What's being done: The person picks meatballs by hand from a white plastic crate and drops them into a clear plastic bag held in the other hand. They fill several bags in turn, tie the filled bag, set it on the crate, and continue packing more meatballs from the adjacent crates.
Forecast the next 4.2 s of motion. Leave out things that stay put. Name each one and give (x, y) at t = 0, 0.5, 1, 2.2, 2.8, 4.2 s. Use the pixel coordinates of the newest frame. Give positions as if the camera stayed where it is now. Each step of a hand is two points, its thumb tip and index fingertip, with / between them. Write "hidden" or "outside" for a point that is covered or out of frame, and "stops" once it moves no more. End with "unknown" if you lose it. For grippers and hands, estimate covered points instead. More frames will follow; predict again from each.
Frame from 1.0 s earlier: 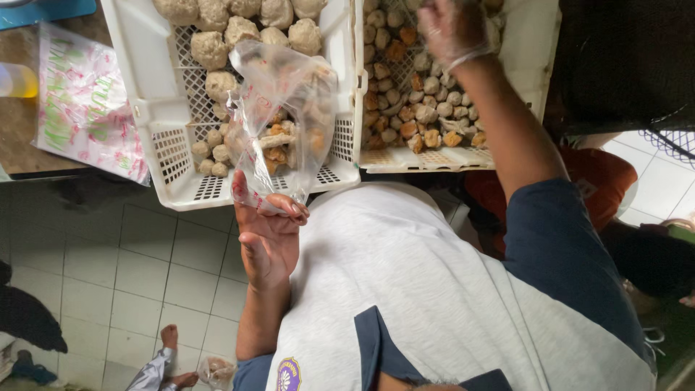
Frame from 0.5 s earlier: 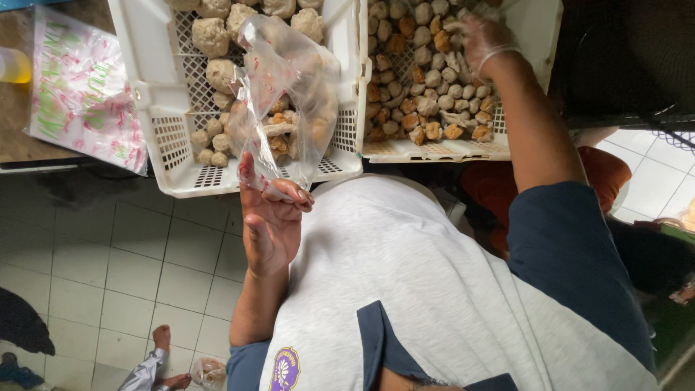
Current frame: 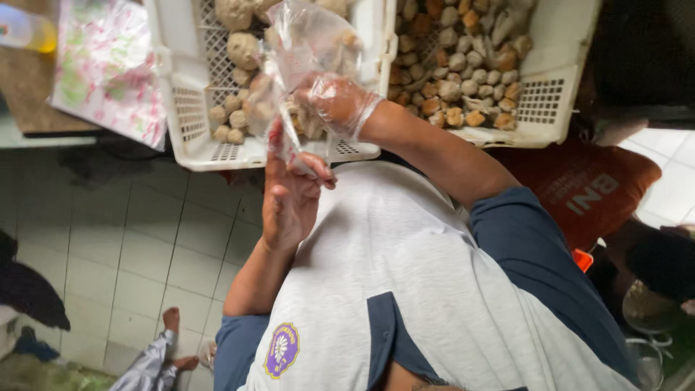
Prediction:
left hand: (268, 191)/(277, 121) (259, 199)/(269, 128) (268, 196)/(276, 126) (253, 203)/(264, 130) (260, 194)/(272, 123) (270, 193)/(277, 122)
right hand: (314, 111)/(301, 104) (463, 40)/(478, 21) (463, 44)/(454, 31) (421, 111)/(418, 98) (404, 81)/(397, 65) (361, 101)/(341, 96)

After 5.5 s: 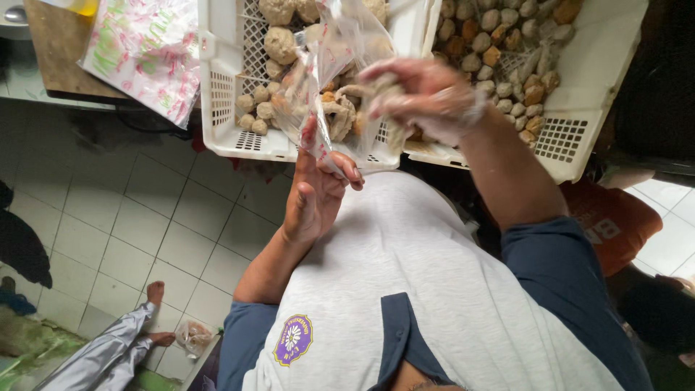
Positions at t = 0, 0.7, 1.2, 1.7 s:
clear plastic bag of meatballs: (335, 87) (348, 85) (344, 85) (348, 94)
left hand: (295, 189)/(311, 119) (278, 195)/(296, 125) (282, 194)/(300, 124) (276, 197)/(296, 126)
right hand: (385, 103)/(367, 81) (518, 69)/(529, 63) (510, 39)/(512, 7) (417, 104)/(412, 93)

